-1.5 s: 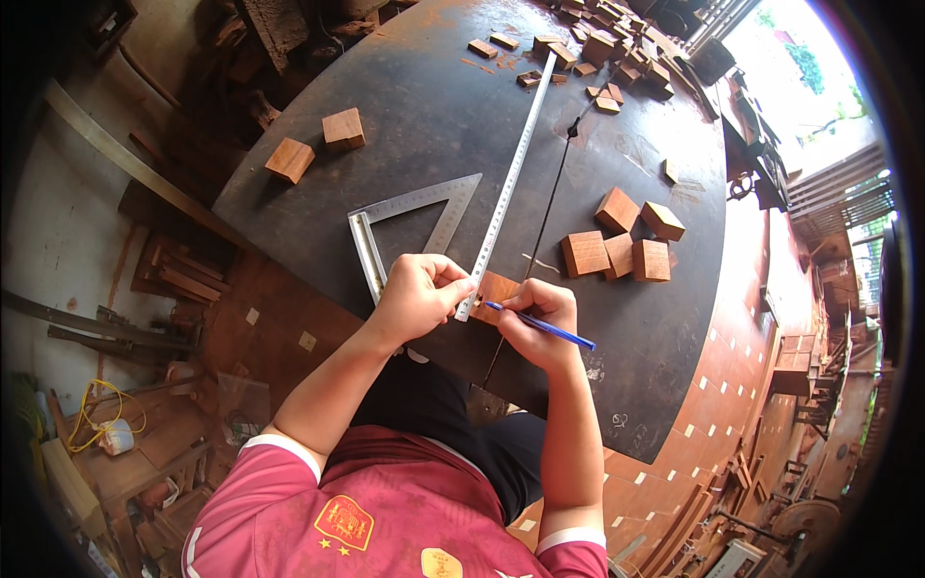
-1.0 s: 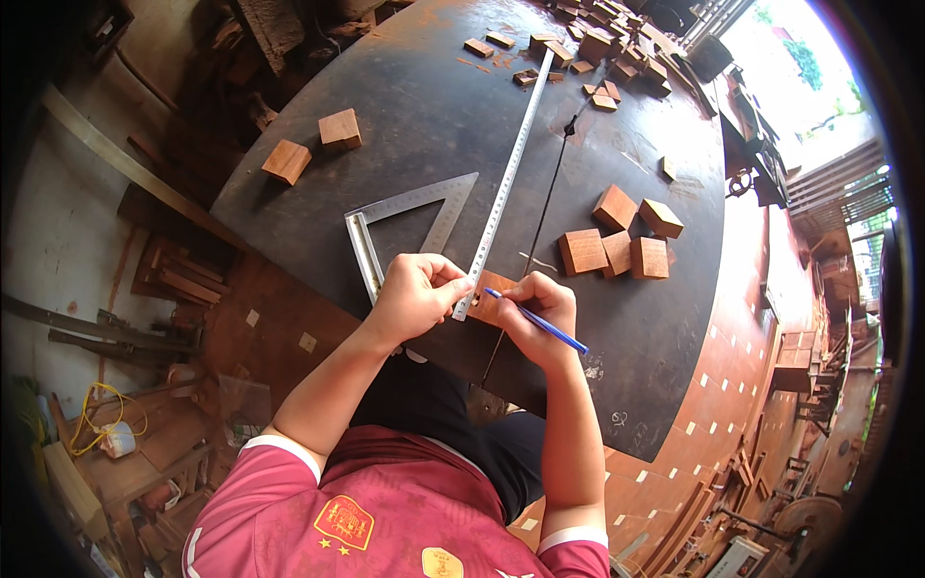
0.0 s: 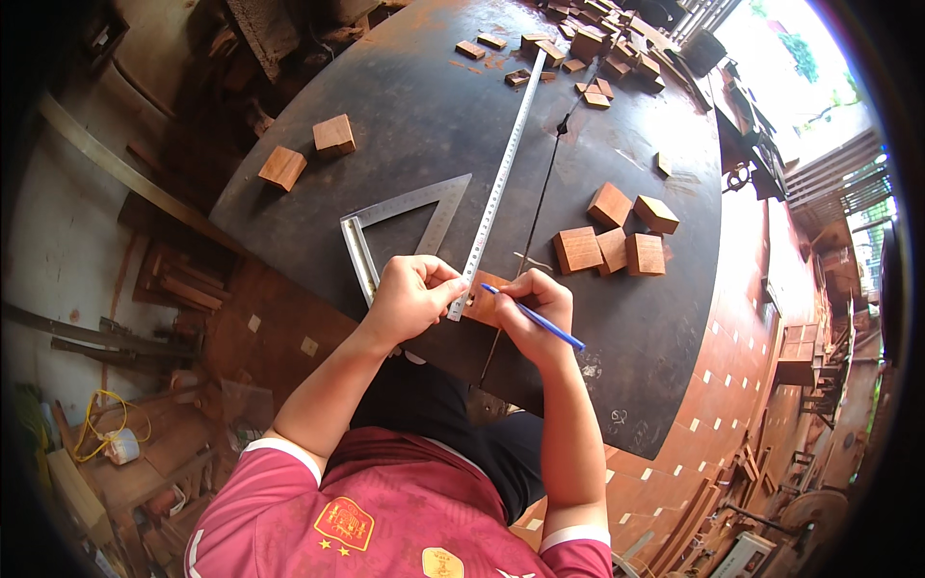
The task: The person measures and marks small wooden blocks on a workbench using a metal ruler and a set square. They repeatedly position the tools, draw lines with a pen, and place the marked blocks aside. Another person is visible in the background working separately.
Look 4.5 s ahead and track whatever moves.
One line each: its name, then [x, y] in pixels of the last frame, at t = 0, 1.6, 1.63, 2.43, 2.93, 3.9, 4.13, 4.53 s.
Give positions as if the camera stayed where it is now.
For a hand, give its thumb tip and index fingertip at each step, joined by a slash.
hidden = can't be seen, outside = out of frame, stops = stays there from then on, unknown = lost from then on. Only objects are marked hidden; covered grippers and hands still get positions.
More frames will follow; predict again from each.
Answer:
long metal ruler: [502, 179] [327, 115] stops
metal triangular set square: [403, 234] [390, 256] [390, 255] [432, 287] [436, 288] stops
blue pen: [535, 316] [517, 312] [517, 310] [519, 304] [518, 306] [553, 329] [531, 318] [530, 313]
left hand: [465, 280]/[462, 287] [366, 230]/[349, 231] [365, 227]/[349, 232] [390, 248]/[383, 267] [392, 248]/[386, 268] [397, 250]/[390, 271] stops
right hand: [499, 292]/[508, 300] [479, 337]/[502, 277] [478, 334]/[504, 274] [481, 322]/[509, 268] [479, 323]/[506, 268] [509, 301]/[510, 270] [500, 297]/[507, 298] [499, 291]/[508, 297]

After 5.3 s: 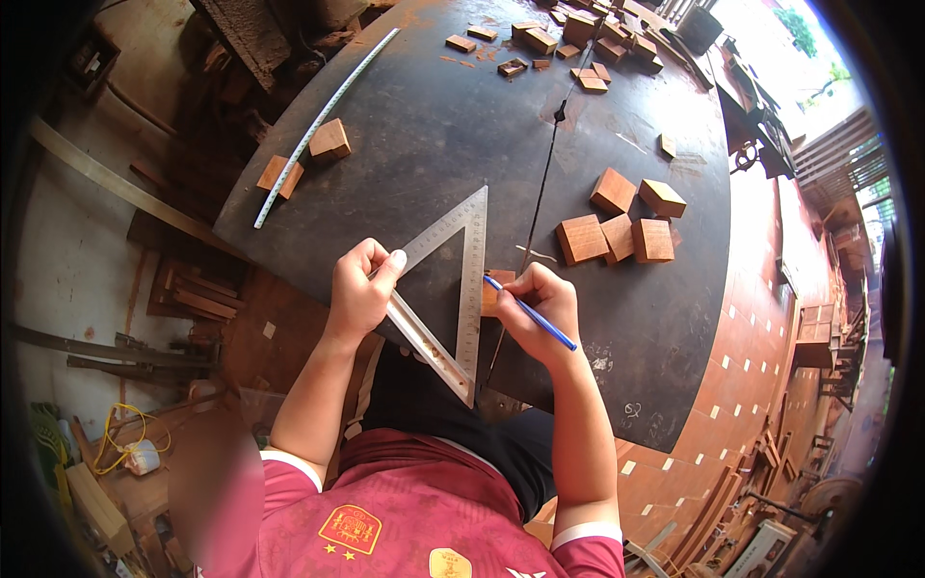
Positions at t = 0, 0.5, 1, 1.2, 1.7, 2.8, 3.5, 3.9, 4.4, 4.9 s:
metal triangular set square: [441, 289] [441, 289] [454, 292] [456, 292] [458, 291] [417, 278] [374, 238] stops
blue pen: [530, 312] [561, 324] [562, 308] [561, 306] [553, 304] [584, 299] [590, 292] [591, 291] [586, 294] [584, 295]
small wooden block with a knot: [491, 293] [491, 293] [491, 293] [491, 293] [491, 293] [491, 293] [491, 293] [477, 281] [443, 282] [324, 187]
left hand: [397, 252]/[388, 275] [397, 252]/[388, 274] [410, 252]/[402, 274] [412, 251]/[405, 273] [414, 252]/[406, 274] [369, 241]/[361, 259] [454, 292]/[441, 238] [481, 312]/[469, 261] [412, 268]/[451, 254] [283, 160]/[342, 177]
right hand: [498, 291]/[511, 301] [525, 306]/[535, 315] [530, 288]/[534, 285] [527, 287]/[531, 284] [521, 287]/[523, 284] [557, 268]/[560, 283] [560, 265]/[563, 263] [562, 265]/[566, 262] [557, 269]/[561, 267] [556, 270]/[558, 270]

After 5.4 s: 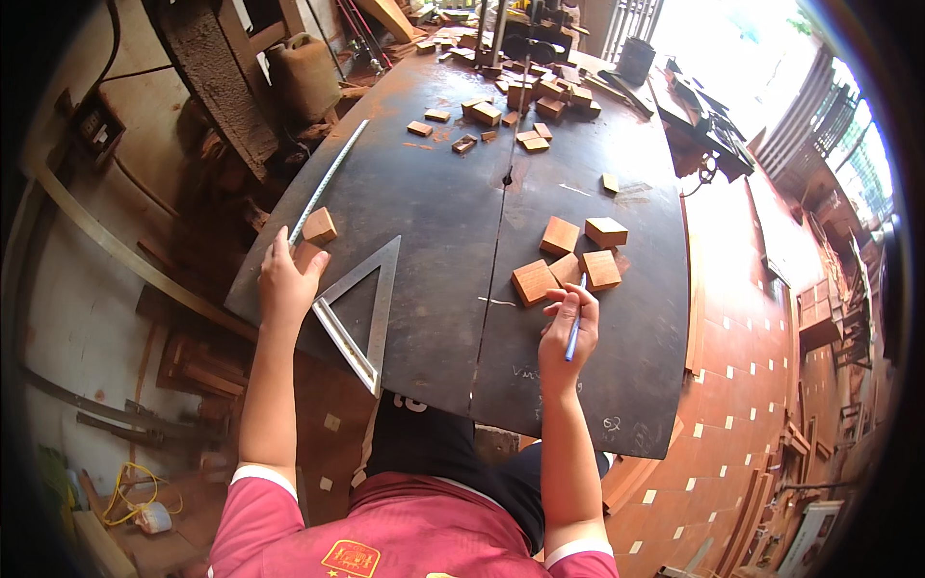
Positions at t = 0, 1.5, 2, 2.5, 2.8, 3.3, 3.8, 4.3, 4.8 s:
long metal ruler: [321, 188] [303, 207] [418, 216] [428, 239] [442, 247] [447, 255] [441, 251] stops
blue pen: [577, 318] [559, 307] [556, 299] [496, 331] [490, 337] stops
small wooden block: [535, 282] [528, 283] [526, 282] [458, 341] [451, 348] stops
left hand: [322, 254]/[287, 229] [275, 282]/[278, 287] [376, 344]/[381, 344] [413, 363]/[417, 365] [420, 367]/[421, 366] [424, 370]/[428, 361] [423, 367]/[425, 353] stops
right hand: [569, 293]/[563, 287] [525, 306]/[548, 290] [523, 302]/[550, 275] [472, 364]/[474, 322] [467, 371]/[466, 329] stops

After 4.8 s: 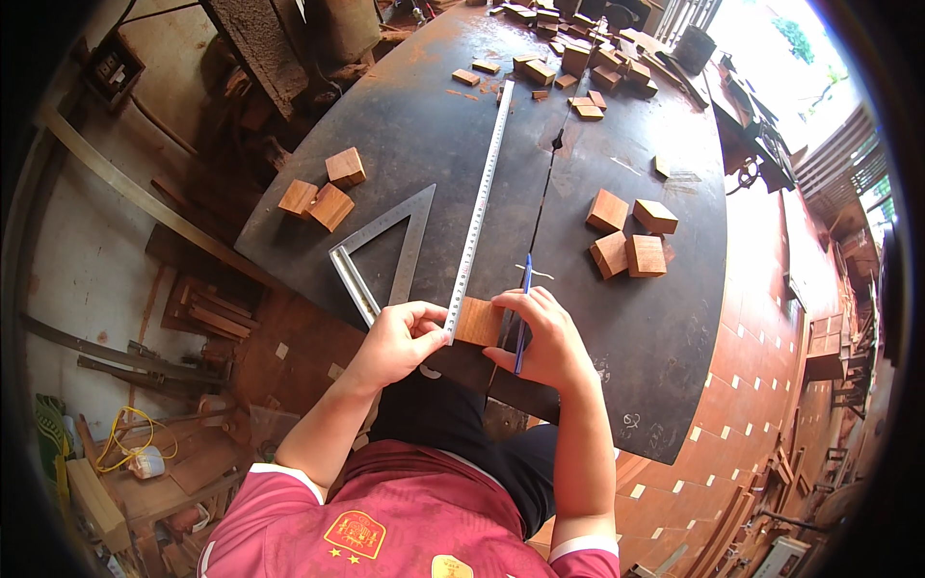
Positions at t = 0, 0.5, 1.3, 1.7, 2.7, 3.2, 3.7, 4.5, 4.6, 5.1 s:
blue pen: [523, 314] [524, 314] [523, 315] [561, 309] [524, 345] [520, 346] [524, 340] stops
right hand: [494, 350]/[499, 302] [495, 352]/[498, 304] [492, 351]/[499, 304] [571, 289]/[529, 283] [484, 335]/[497, 335] [481, 336]/[493, 335] [483, 327]/[499, 328] [483, 319]/[498, 323] stops

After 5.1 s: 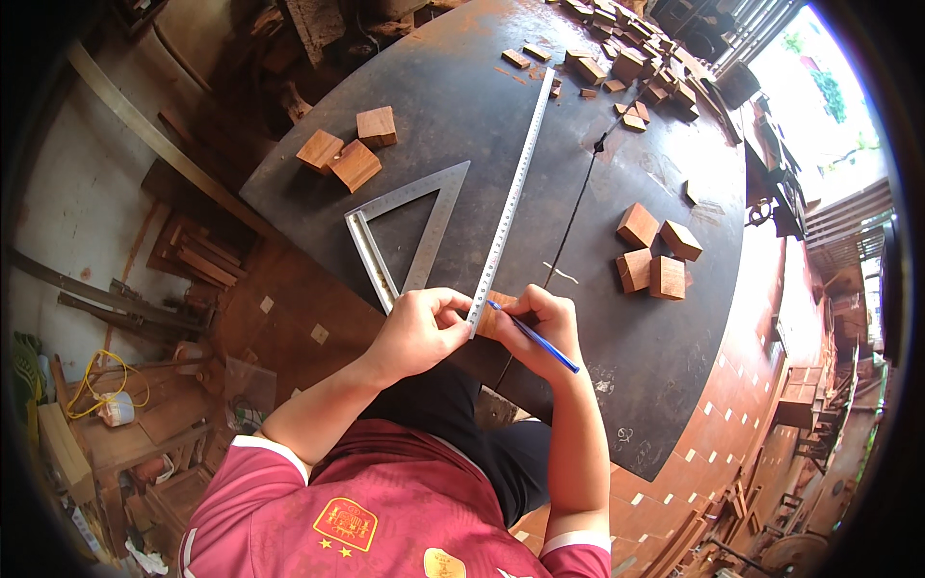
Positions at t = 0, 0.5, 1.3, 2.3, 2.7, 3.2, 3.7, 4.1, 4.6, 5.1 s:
long metal ruler: [513, 198] [516, 194] [359, 109] stops
metal triangular set square: [406, 228] [406, 228] [406, 228] [388, 238] [403, 232] [452, 260] [455, 260] [466, 261] [470, 265] [470, 269]
blue pen: [535, 337] [545, 334] [532, 318] [502, 314] [520, 299] [519, 296] [522, 297] [576, 318] [583, 304] [566, 299]
small wooden block: [496, 314] [496, 314] [501, 316] [477, 309] [498, 289] [501, 288] [506, 288] stops
left hand: [471, 325]/[471, 310] [470, 324]/[473, 309] [311, 199]/[301, 180] [361, 227]/[340, 207] [356, 215]/[352, 209] [406, 232]/[397, 238] [416, 227]/[412, 234] [424, 229]/[422, 200] [424, 233]/[443, 220] [427, 234]/[447, 227]
right hand: [501, 311]/[517, 318] [509, 312]/[520, 317] [491, 338]/[518, 282] [481, 341]/[498, 283] [489, 320]/[521, 270] [492, 317]/[522, 269] [493, 320]/[521, 269] [551, 283]/[555, 276] [546, 288]/[545, 283] [533, 282]/[532, 279]

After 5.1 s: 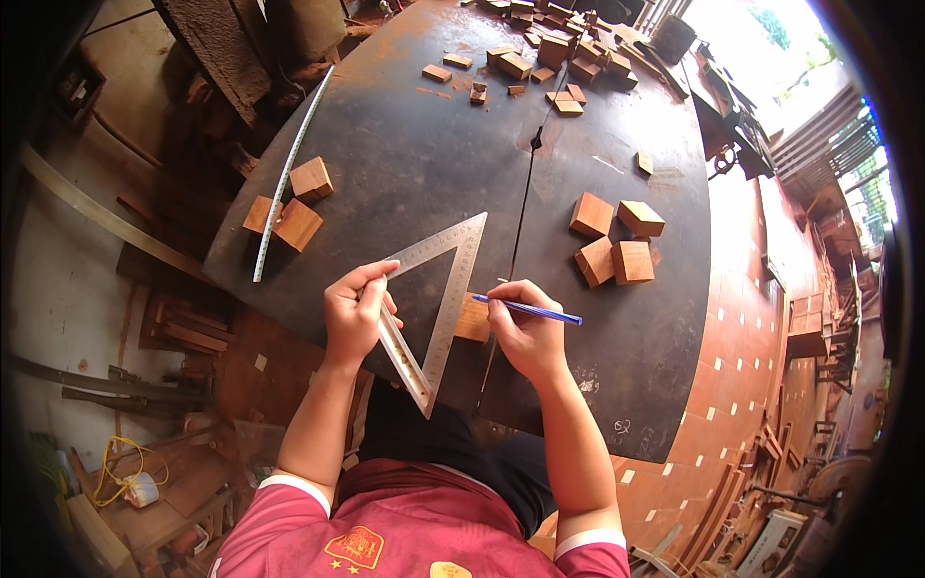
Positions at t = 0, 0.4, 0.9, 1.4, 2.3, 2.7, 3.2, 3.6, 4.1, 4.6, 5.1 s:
blue pen: [529, 309] [530, 311] [528, 311] [524, 313] [521, 310] [522, 312] [522, 314] [531, 311] [523, 312] [505, 341] [553, 308]
right hand: [492, 300]/[490, 297] [493, 298]/[492, 295] [492, 298]/[491, 293] [491, 300]/[489, 296] [487, 298]/[485, 293] [488, 298]/[486, 293] [486, 300]/[485, 296] [491, 297]/[490, 294] [487, 298]/[487, 294] [475, 347]/[472, 345] [516, 299]/[514, 296]

